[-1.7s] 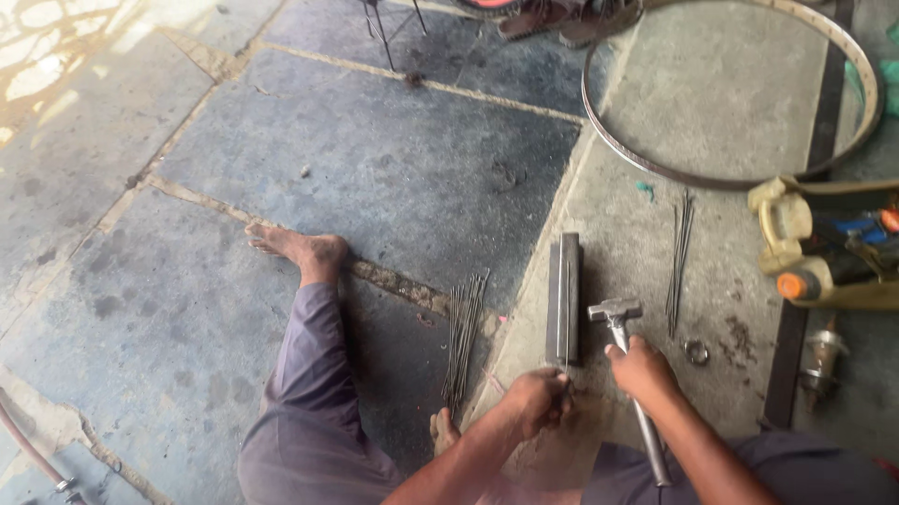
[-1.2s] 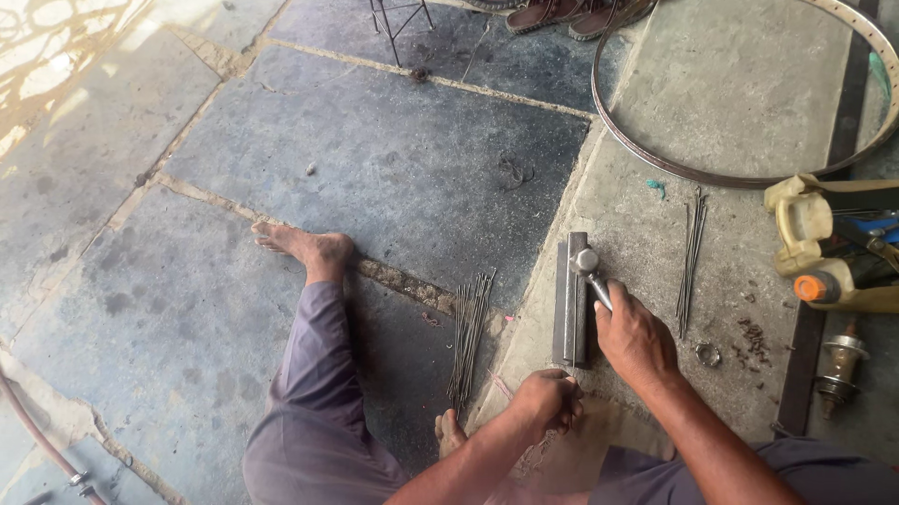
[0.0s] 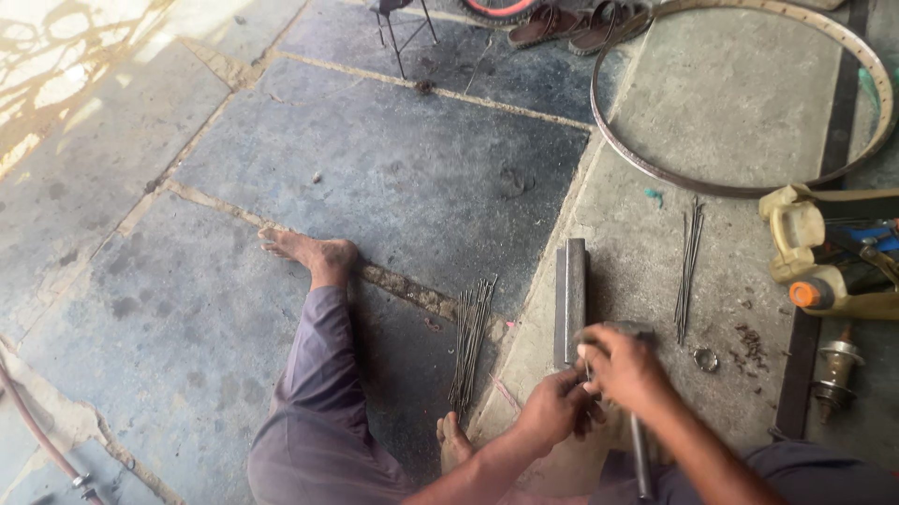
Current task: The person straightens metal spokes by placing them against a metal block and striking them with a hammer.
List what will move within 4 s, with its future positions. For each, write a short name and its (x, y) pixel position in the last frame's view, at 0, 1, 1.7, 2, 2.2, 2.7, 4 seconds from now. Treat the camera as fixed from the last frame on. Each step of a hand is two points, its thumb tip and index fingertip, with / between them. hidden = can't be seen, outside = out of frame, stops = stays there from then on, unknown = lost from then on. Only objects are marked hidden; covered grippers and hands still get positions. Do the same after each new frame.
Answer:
steel hammer: (635, 400) (635, 400) (629, 336) (612, 299) (609, 301) (609, 300) (607, 311)
left hand: (590, 383)/(599, 391) (561, 397)/(565, 407) (576, 382)/(580, 393) (575, 384)/(579, 393) (575, 385)/(579, 391) (574, 383)/(576, 391) (567, 385)/(572, 396)
right hand: (584, 353)/(583, 344) (571, 350)/(579, 338) (617, 340)/(634, 330) (608, 310)/(619, 285) (606, 314)/(617, 286) (609, 315)/(618, 290) (605, 321)/(613, 297)

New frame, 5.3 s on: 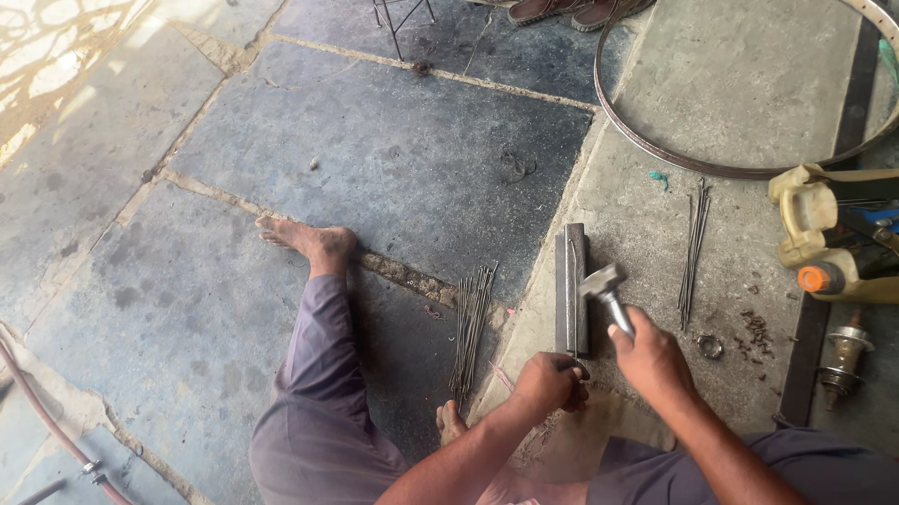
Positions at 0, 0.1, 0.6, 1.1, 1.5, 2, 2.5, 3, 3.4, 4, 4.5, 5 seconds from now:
steel hammer: (625, 324) (635, 315) (606, 306) (620, 346) (621, 290) (612, 278) (615, 285) (609, 287) (609, 288) (650, 318) (622, 306) (616, 305)
thin metal spoke: (576, 302) (578, 300) (576, 299) (580, 300) (576, 303) (575, 300) (578, 302) (577, 303) (576, 305) (576, 312) (563, 316) (558, 319)
left hand: (579, 367)/(586, 377) (578, 368)/(585, 377) (576, 367)/(582, 378) (576, 370)/(581, 380) (574, 373)/(584, 386) (577, 371)/(587, 385) (578, 371)/(587, 384) (577, 371)/(586, 383) (574, 372)/(581, 384) (555, 382)/(557, 387) (536, 372)/(538, 379) (529, 371)/(532, 380)
right hand: (618, 331)/(623, 322) (627, 319)/(634, 313) (605, 313)/(612, 288) (608, 329)/(608, 325) (613, 295)/(624, 281) (609, 287)/(618, 266) (613, 292)/(620, 273) (610, 296)/(617, 273) (611, 292)/(615, 270) (632, 316)/(642, 314) (614, 312)/(622, 293) (614, 311)/(620, 290)

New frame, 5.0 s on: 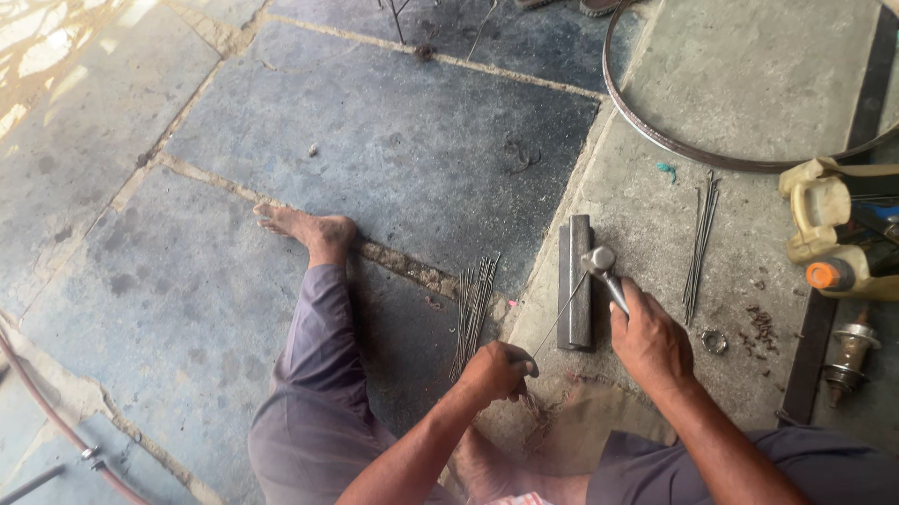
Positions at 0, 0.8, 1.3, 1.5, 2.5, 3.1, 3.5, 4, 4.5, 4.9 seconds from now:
steel hammer: (620, 299) (640, 298) (617, 297) (614, 298) (611, 298) (614, 292) (609, 292) (617, 299) (643, 353) (643, 353)
thin metal spoke: (560, 313) (555, 304) (545, 301) (544, 303) (543, 304) (546, 299) (545, 302) (550, 304) (569, 297) (579, 293)
left hand: (531, 365)/(533, 374) (518, 362)/(518, 363) (495, 351)/(494, 358) (492, 353)/(492, 358) (493, 346)/(497, 354) (494, 351)/(499, 359) (495, 350)/(501, 356) (503, 356)/(506, 362) (570, 366)/(575, 371) (571, 363)/(573, 369)
right hand: (617, 305)/(623, 284) (634, 307)/(642, 293) (614, 306)/(621, 285) (613, 307)/(622, 282) (613, 305)/(620, 282) (611, 299)/(622, 272) (606, 299)/(617, 272) (613, 307)/(619, 294) (593, 326)/(612, 320) (611, 316)/(618, 319)

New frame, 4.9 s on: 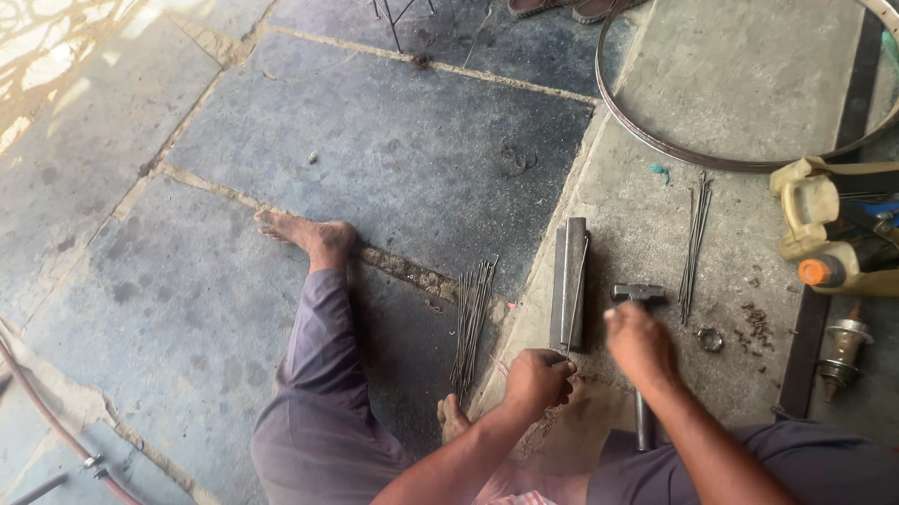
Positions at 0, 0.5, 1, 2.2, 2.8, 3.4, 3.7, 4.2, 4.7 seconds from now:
steel hammer: (642, 353) (644, 328) (605, 296) (607, 286) (610, 291) (618, 281) (605, 286) (620, 287) (620, 279)
left hand: (571, 364)/(573, 370) (575, 361)/(577, 366) (574, 365)/(576, 370) (578, 373)/(578, 375) (576, 371)/(578, 377) (579, 367)/(585, 375) (581, 367)/(584, 376) (575, 347)/(578, 357) (575, 338)/(577, 352)
right hand: (610, 317)/(617, 320) (629, 315)/(639, 314) (602, 301)/(614, 294) (603, 292)/(610, 286) (611, 300)/(619, 295) (612, 285)/(619, 281) (603, 291)/(612, 281) (613, 292)/(621, 295) (612, 281)/(621, 285)

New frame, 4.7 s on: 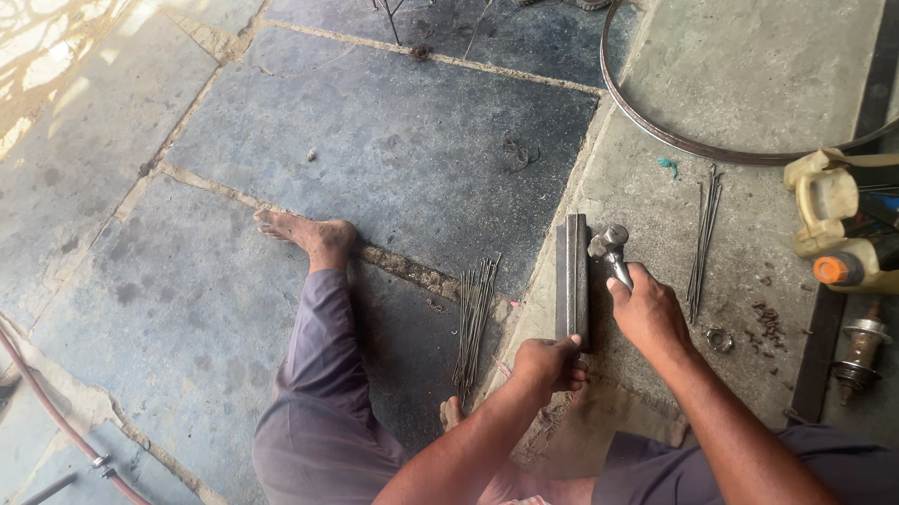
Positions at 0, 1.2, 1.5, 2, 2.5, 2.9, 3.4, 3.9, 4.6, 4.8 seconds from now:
steel hammer: (622, 278) (603, 259) (601, 267) (602, 271) (635, 317) (641, 358) (641, 358) (640, 343) (613, 280) (608, 279)
thin metal spoke: (576, 281) (575, 281) (576, 280) (576, 281) (573, 281) (571, 283) (581, 300) (573, 305) stops
long metal block: (572, 281) (572, 281) (572, 281) (572, 281) (572, 281) (567, 286) (578, 301) (570, 306) stops
left hand: (576, 338)/(578, 351) (579, 336)/(580, 351) (580, 335)/(581, 350) (580, 337)/(581, 352) (576, 341)/(578, 351) (571, 348)/(574, 357) (566, 366)/(569, 381) stops
right hand: (614, 279)/(623, 283) (600, 266)/(611, 261) (601, 275)/(611, 268) (602, 280)/(609, 277) (617, 293)/(614, 301) (571, 289)/(593, 276) (591, 306)/(606, 324) (631, 321)/(650, 317) (607, 285)/(621, 286) (604, 288)/(618, 286)

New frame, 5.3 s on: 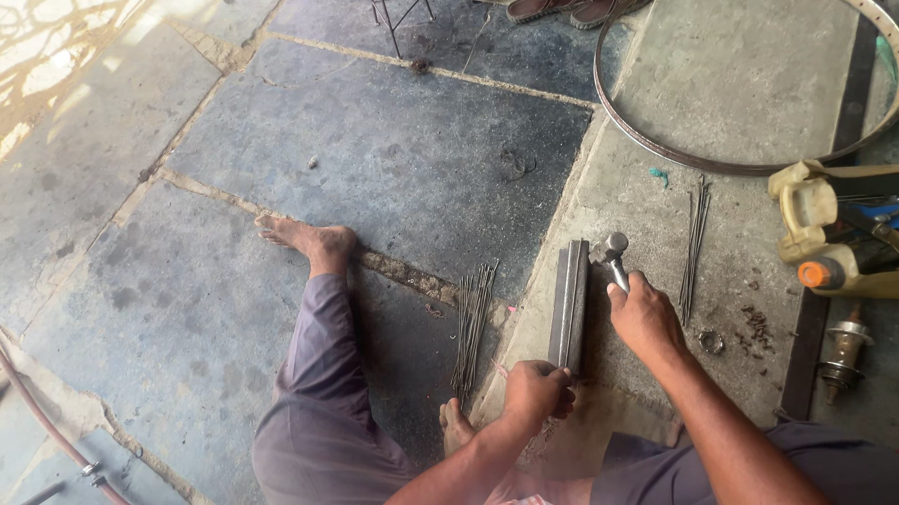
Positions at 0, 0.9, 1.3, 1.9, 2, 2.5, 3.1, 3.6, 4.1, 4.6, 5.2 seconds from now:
steel hammer: (621, 281) (615, 273) (623, 281) (619, 276) (618, 276) (607, 284) (603, 305) (606, 318) (602, 339) (638, 394) (629, 394)
thin metal spoke: (573, 306) (575, 309) (576, 307) (579, 310) (578, 310) (577, 310) (577, 307) (575, 307) (578, 309) (587, 315) (693, 252)
left hand: (565, 370)/(569, 384) (570, 371)/(570, 385) (574, 370)/(574, 380) (576, 372)/(574, 382) (577, 373)/(573, 383) (577, 372)/(574, 383) (577, 372)/(574, 382) (574, 370)/(572, 381) (575, 373)/(572, 383) (581, 379)/(581, 383) (528, 375)/(535, 373)
right hand: (613, 288)/(627, 292) (612, 284)/(625, 285) (617, 287)/(628, 291) (611, 283)/(623, 286) (609, 282)/(620, 284) (606, 290)/(618, 288) (601, 312)/(615, 309) (603, 326)/(616, 323) (598, 347)/(612, 342) (624, 349)/(640, 351) (700, 277)/(710, 274)

